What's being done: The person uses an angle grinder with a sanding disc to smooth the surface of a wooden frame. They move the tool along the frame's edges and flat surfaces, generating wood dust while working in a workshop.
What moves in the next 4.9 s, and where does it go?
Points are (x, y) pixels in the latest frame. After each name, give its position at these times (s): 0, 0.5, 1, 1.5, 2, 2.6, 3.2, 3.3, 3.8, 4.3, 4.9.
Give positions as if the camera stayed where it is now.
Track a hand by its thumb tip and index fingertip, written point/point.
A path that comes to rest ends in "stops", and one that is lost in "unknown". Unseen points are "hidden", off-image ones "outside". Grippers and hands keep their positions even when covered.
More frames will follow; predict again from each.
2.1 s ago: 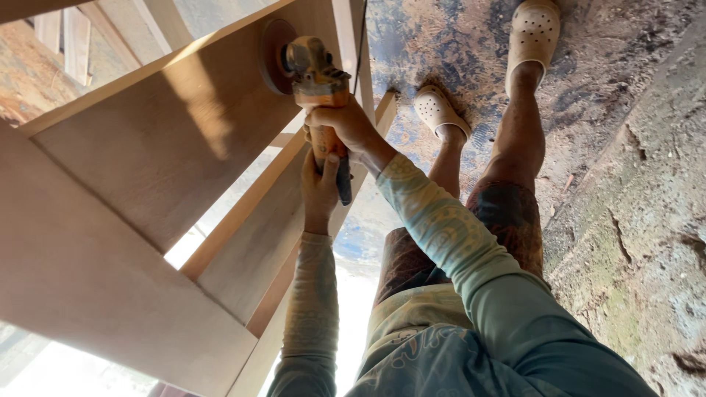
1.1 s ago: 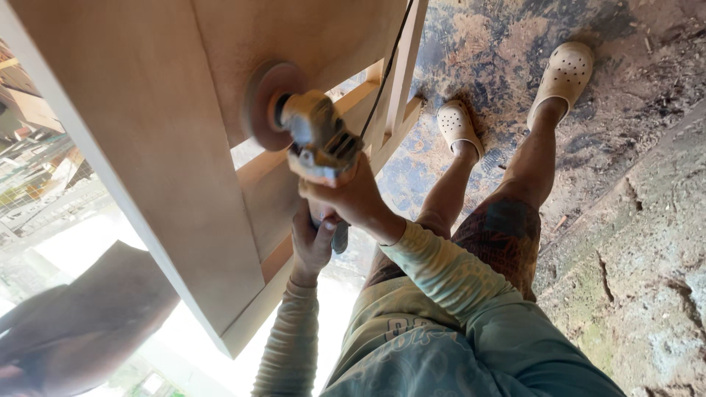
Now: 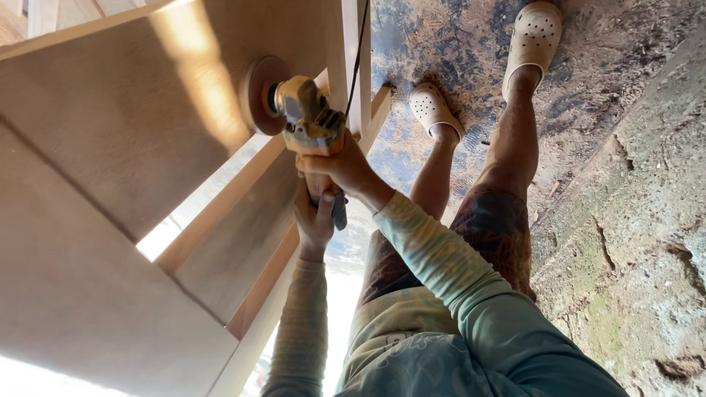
orange angle grinder with sanding disc: (312, 132) (348, 93) (281, 136) (346, 93) (276, 139) (327, 45) outside outside outside outside outside
left hand: (328, 194)/(326, 174) (356, 147)/(353, 142) (318, 190)/(317, 177) (355, 145)/(352, 139) (313, 193)/(305, 170) (348, 109)/(340, 100) (304, 108)/(302, 104) (276, 87)/(279, 88) (231, 114)/(235, 99) (196, 47)/(211, 45) outside
right hand: (301, 165)/(299, 143) (337, 118)/(335, 103) (298, 161)/(301, 123) (339, 114)/(333, 97) (296, 168)/(291, 139) (323, 78)/(320, 54) (258, 47)/(246, 18) (211, 14)/outside (114, 12)/outside outside outside

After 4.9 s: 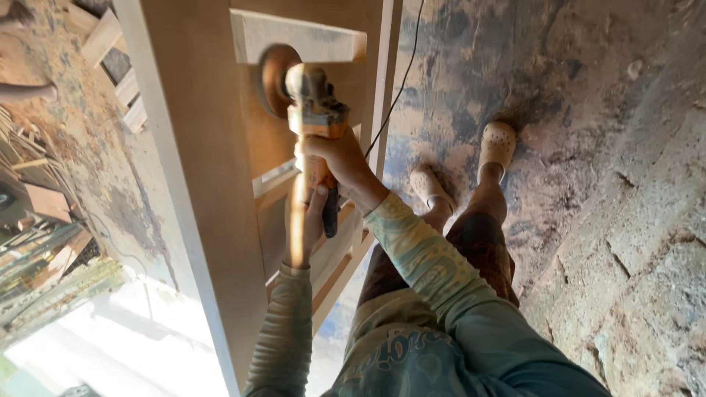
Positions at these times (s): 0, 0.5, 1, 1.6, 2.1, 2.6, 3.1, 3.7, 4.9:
orange angle grinder with sanding disc: (316, 117) (306, 122) (316, 148) (298, 175) (317, 177) (317, 167) (358, 153) (376, 131) (370, 138)
left hand: (323, 186)/(329, 179) (318, 188)/(322, 173) (323, 207)/(318, 188) (311, 238)/(316, 221) (322, 240)/(323, 235) (332, 223)/(328, 208) (364, 194)/(357, 184) (379, 168)/(372, 162) (373, 177)/(365, 169)
right hand: (302, 148)/(296, 124) (299, 154)/(299, 125) (302, 174)/(294, 147) (289, 208)/(294, 178) (303, 208)/(299, 196) (310, 196)/(311, 172) (349, 171)/(347, 160) (370, 143)/(366, 135) (364, 153)/(361, 144)

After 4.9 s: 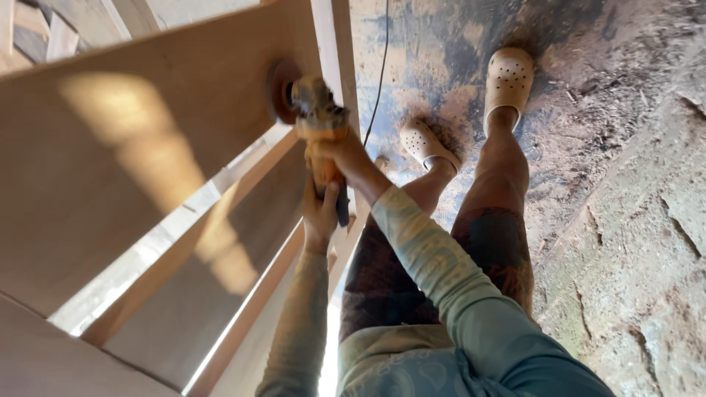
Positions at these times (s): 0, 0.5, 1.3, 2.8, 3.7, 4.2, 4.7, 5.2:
orange angle grinder with sanding disc: (320, 124) (256, 190) (329, 98) (240, 130) (268, 150) (220, 207) (290, 149) (247, 189)
left hand: (333, 180)/(324, 165) (287, 265)/(288, 239) (341, 153)/(335, 145) (288, 212)/(273, 189) (292, 223)/(284, 213) (254, 292)/(247, 252) (308, 213)/(306, 209) (277, 271)/(272, 249)
right hand: (312, 149)/(308, 134) (253, 239)/(246, 215) (320, 122)/(315, 110) (225, 181)/(215, 157) (263, 187)/(255, 168) (204, 265)/(197, 235) (279, 179)/(274, 166) (244, 235)/(237, 220)

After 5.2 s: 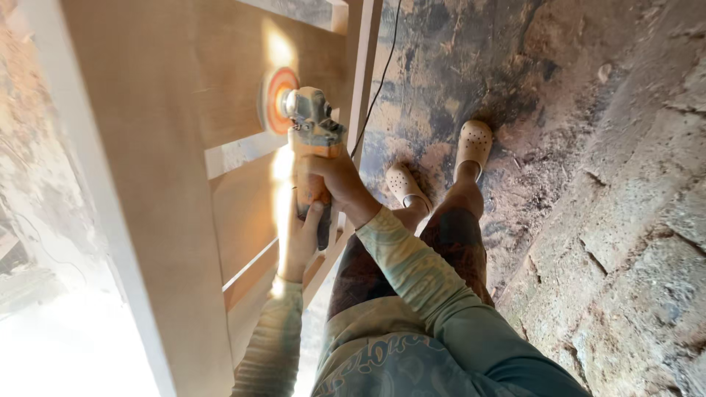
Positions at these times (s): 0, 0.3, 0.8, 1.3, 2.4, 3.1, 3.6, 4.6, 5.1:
orange angle grinder with sanding disc: (314, 132) (299, 105) (287, 77) (287, 73) (359, 102) (326, 94) (359, 93) (329, 115) outside
left hand: (316, 205)/(312, 191) (302, 185)/(301, 167) (300, 166)/(307, 175) (297, 159)/(298, 160) (357, 144)/(350, 149) (336, 155)/(329, 144) (360, 139)/(352, 138) (332, 187)/(329, 180) (327, 49)/(323, 57)
right hand: (304, 165)/(300, 154) (281, 136)/(277, 115) (269, 111)/(268, 100) (269, 106)/(267, 88) (349, 115)/(344, 112) (323, 118)/(318, 94) (351, 105)/(348, 99) (313, 147)/(309, 135) outside

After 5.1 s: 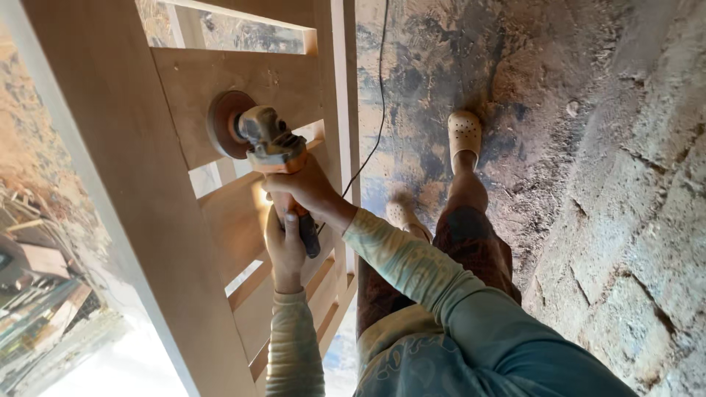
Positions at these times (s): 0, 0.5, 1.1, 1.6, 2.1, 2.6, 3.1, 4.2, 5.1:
orange angle grinder with sanding disc: (274, 152) (294, 132) (310, 102) (276, 115) (307, 113) (296, 100) (258, 102) (256, 125) (255, 119)
left hand: (291, 209)/(294, 200) (308, 180)/(305, 177) (322, 150)/(318, 155) (293, 175)/(291, 171) (314, 163)/(312, 166) (307, 150)/(304, 151) (273, 164)/(274, 160) (279, 193)/(279, 185) (274, 189)/(275, 186)
right hand: (266, 184)/(262, 170) (285, 155)/(283, 142) (302, 123)/(301, 118) (268, 142)/(264, 127) (298, 134)/(295, 127) (287, 124)/(284, 112) (245, 134)/(242, 116) (244, 163)/(240, 145) (242, 155)/(237, 138)

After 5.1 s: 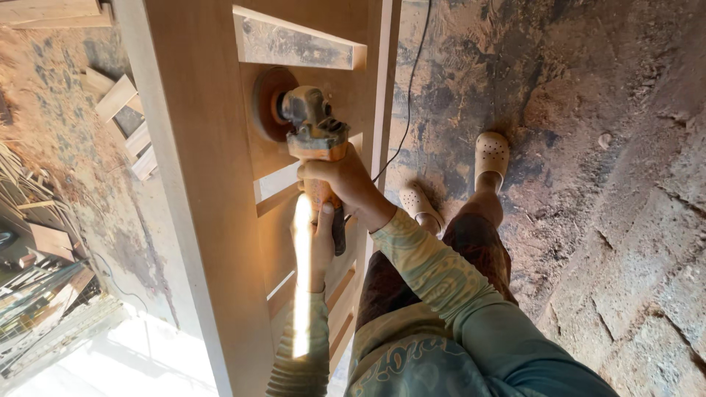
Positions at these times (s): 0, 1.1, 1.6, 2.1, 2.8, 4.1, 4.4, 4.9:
orange angle grinder with sanding disc: (316, 137) (314, 169) (321, 174) (312, 185) (314, 167) (313, 157) (314, 172) (315, 186)
left hand: (326, 205)/(323, 202) (328, 227)/(329, 214) (332, 232)/(331, 221) (328, 243)/(325, 225) (328, 227)/(316, 202) (327, 218)/(318, 201) (328, 232)/(319, 214) (326, 246)/(323, 234)
right hand: (304, 172)/(299, 155) (313, 203)/(305, 186) (315, 203)/(314, 180) (303, 219)/(299, 195) (301, 199)/(300, 182) (299, 187)/(298, 171) (303, 201)/(301, 182) (302, 217)/(299, 197)

